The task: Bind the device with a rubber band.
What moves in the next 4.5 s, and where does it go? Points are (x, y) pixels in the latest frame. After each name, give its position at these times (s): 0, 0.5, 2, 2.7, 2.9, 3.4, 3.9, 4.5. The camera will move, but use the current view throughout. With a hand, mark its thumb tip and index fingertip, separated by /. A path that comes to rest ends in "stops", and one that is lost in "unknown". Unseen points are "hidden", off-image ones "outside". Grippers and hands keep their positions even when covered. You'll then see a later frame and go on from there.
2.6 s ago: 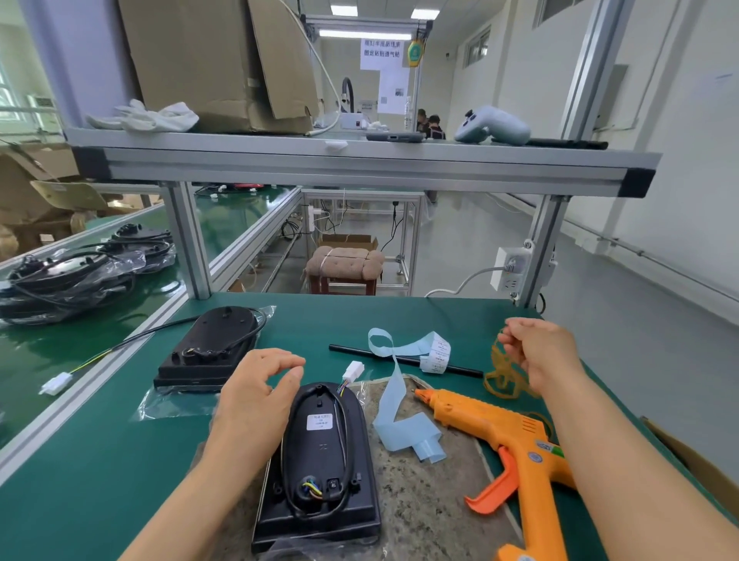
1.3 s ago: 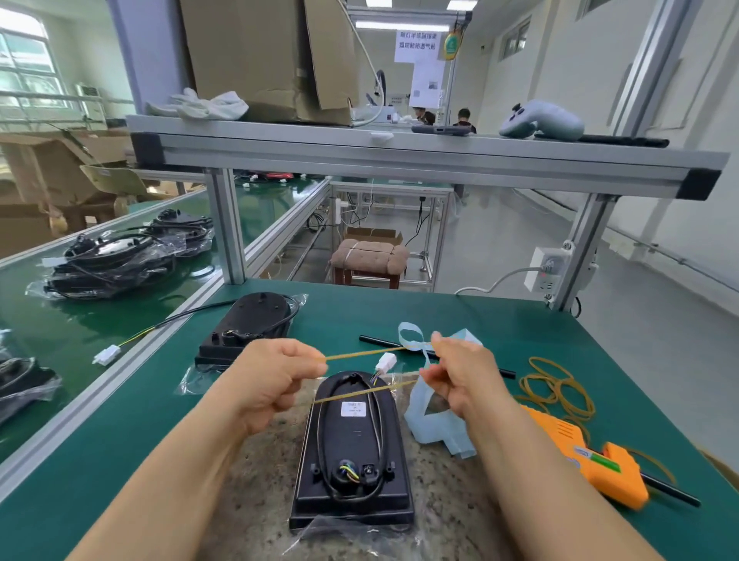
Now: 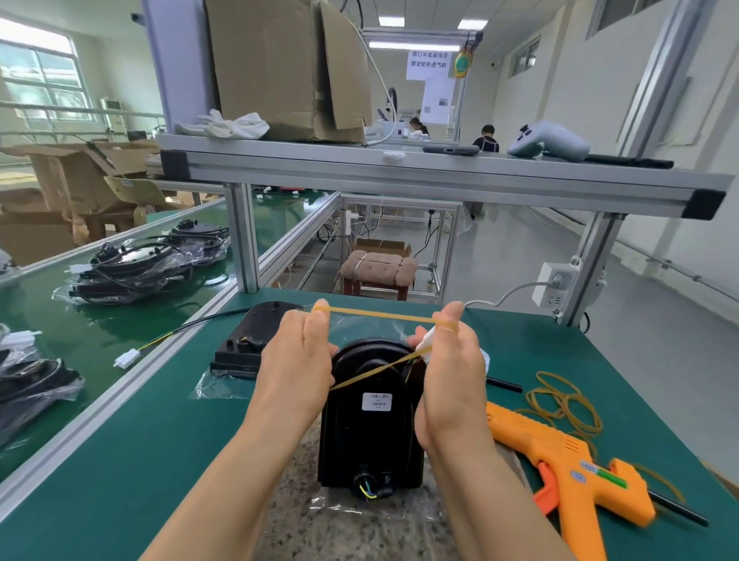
black tail light device with coiled cable: (372, 419) (379, 422) (378, 429) (376, 413) (370, 412) (382, 414) (359, 422) (358, 449)
yellow rubber band: (379, 338) (385, 357) (379, 395) (379, 373) (375, 370) (393, 344) (364, 357) (365, 388)
left hand: (319, 301)/(331, 327) (309, 300)/(329, 330) (324, 384)/(333, 367) (321, 376)/(328, 357) (313, 360)/(333, 351) (344, 391)/(359, 356) (337, 390)/(343, 389) (322, 392)/(320, 424)
right hand: (460, 300)/(420, 314) (454, 339)/(425, 335) (427, 398)/(415, 359) (425, 375)/(411, 340) (434, 363)/(411, 337) (440, 337)/(378, 363) (415, 349)/(377, 377) (522, 382)/(515, 385)

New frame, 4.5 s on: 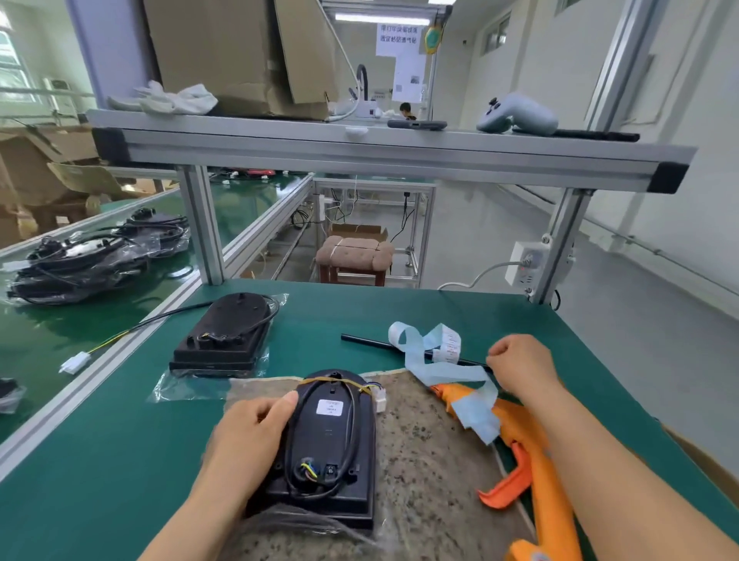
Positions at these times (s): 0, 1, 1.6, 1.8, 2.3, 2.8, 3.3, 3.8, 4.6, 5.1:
black tail light device with coiled cable: (324, 448) (314, 470) (314, 470) (314, 470) (307, 441) (332, 430) (336, 414) (335, 422) (337, 428) (332, 428)
yellow rubber band: (335, 381) (333, 380) (334, 378) (334, 377) (335, 374) (340, 416) (347, 471) (346, 473) (346, 489) (343, 498)
yellow rubber band: hidden (519, 343) (324, 393) (300, 395) (223, 401) (266, 351) (278, 340) (303, 357) (316, 379) (339, 387)
left hand: (290, 387)/(289, 421) (257, 385)/(268, 381) (311, 391)/(319, 386) (284, 389)/(299, 388) (229, 385)/(246, 403) (265, 348)/(278, 330) (287, 311)/(312, 340) (323, 342)/(312, 334) (324, 365)/(315, 348) (282, 387)/(287, 366)
right hand: (496, 363)/(488, 366) (520, 320)/(515, 310) (336, 410)/(327, 396) (307, 435)/(300, 403) (317, 500)/(293, 435) (340, 381)/(315, 351) (333, 333)/(334, 281) (277, 371)/(312, 378) (315, 343)/(328, 325) (420, 330)/(424, 324)

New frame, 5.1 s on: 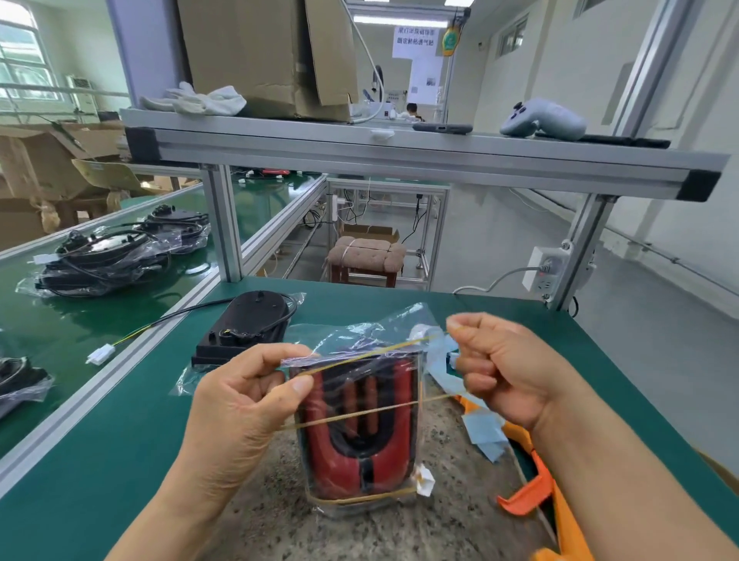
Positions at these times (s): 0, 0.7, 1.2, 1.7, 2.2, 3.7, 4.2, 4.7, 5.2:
black tail light device with coiled cable: (360, 428) (360, 437) (342, 448) (347, 449) (360, 445) (342, 440) stops
yellow rubber band: (365, 497) (366, 509) (360, 518) (362, 520) (366, 515) (342, 379) stops
yellow rubber band: (364, 387) (357, 397) (341, 397) (343, 449) (357, 442) (338, 426) (337, 442) (345, 453) (336, 456)
left hand: (309, 385)/(315, 365) (345, 400)/(317, 388) (285, 372)/(287, 351) (296, 426)/(322, 399) (286, 396)/(307, 382) (281, 442)/(293, 434) (284, 456)/(289, 453) (346, 535)/(329, 505) (361, 538)/(344, 485)
right hand: (444, 333)/(449, 328) (405, 298)/(371, 369) (418, 307)/(364, 383) (410, 352)/(372, 394) (412, 399)/(400, 372) (375, 431)/(370, 425) (379, 446)/(373, 440) (388, 458)/(376, 445) (358, 419)/(354, 409)

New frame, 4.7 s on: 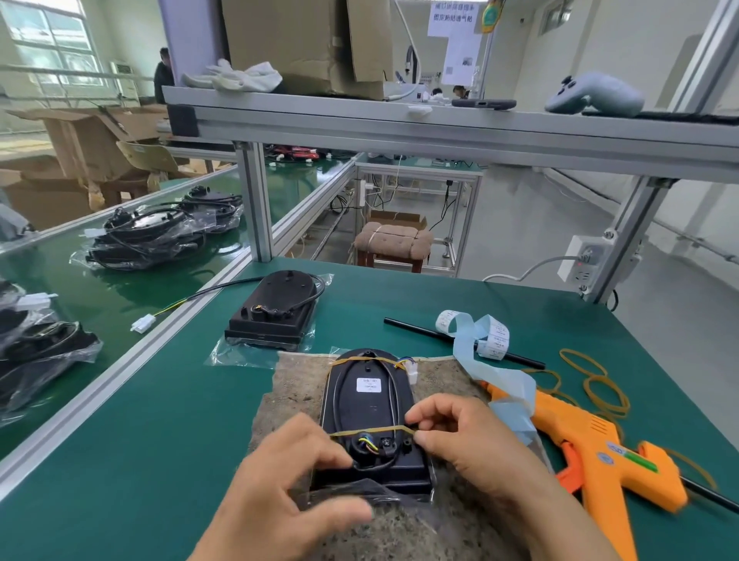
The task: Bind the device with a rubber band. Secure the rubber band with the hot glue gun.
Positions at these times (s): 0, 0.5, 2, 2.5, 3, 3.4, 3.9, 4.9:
orange hot glue gun: (597, 453) (597, 453) (619, 454) (627, 365) (550, 395) (542, 398) (523, 400) (526, 389)
left hand: (372, 505)/(355, 476) (385, 510)/(369, 459) (339, 401)/(344, 416) (334, 396)/(340, 404) (332, 397)/(338, 409) stops
right hand: (412, 438)/(401, 425) (383, 398)/(380, 388) (605, 491)/(625, 519) (602, 466)/(589, 402) (544, 437)/(520, 413) (538, 449)/(510, 415) (548, 444)/(513, 409) (546, 446)/(522, 418)

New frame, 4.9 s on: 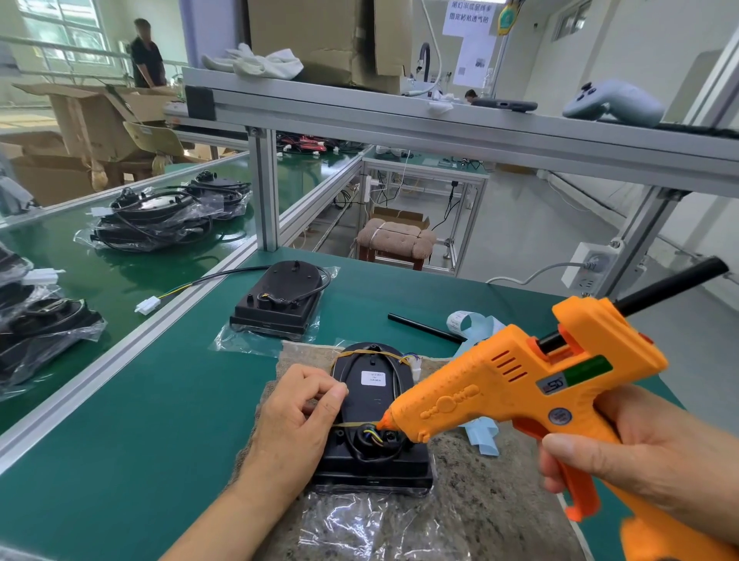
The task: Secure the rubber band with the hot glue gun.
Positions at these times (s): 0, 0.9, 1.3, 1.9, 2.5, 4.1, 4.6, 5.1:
orange hot glue gun: (543, 387) (546, 386) (549, 388) (559, 400) (553, 389) hidden hidden (603, 462)

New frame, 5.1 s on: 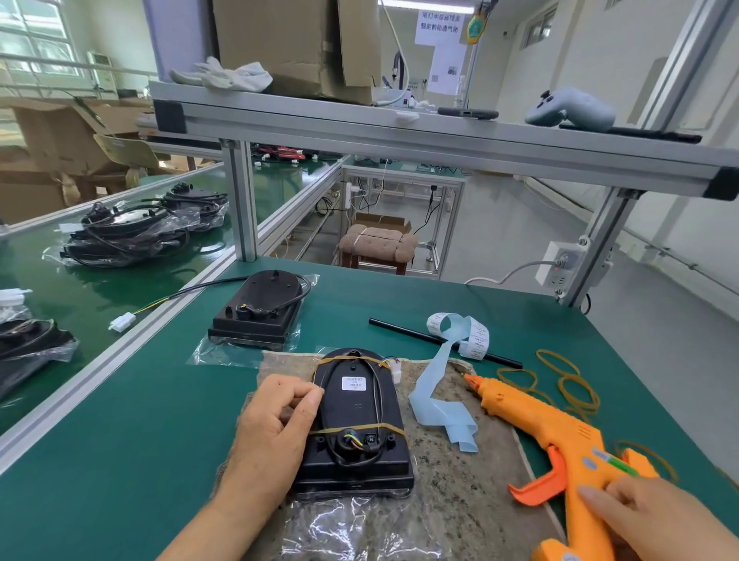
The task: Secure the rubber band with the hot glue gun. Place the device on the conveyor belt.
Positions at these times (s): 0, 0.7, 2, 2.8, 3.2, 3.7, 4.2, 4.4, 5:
black tail light device with coiled cable: (354, 422) (354, 425) (323, 372) outside outside outside outside outside hidden
yellow rubber band: (353, 359) (354, 358) (326, 293) outside outside outside outside hidden hidden
yellow rubber band: (359, 427) (354, 429) (328, 396) outside outside outside outside outside hidden
orange hot glue gun: (574, 451) (550, 425) stops
left hand: (315, 396)/(323, 406) (306, 390)/(314, 389) (288, 358)/(311, 355) outside outside outside outside (35, 305)/(22, 268) (236, 292)/(239, 313)
right hand: (509, 414)/(515, 378) (390, 369)/(395, 399) (347, 336)/(326, 330) outside outside outside outside (78, 329)/(53, 337) (291, 297)/(284, 315)

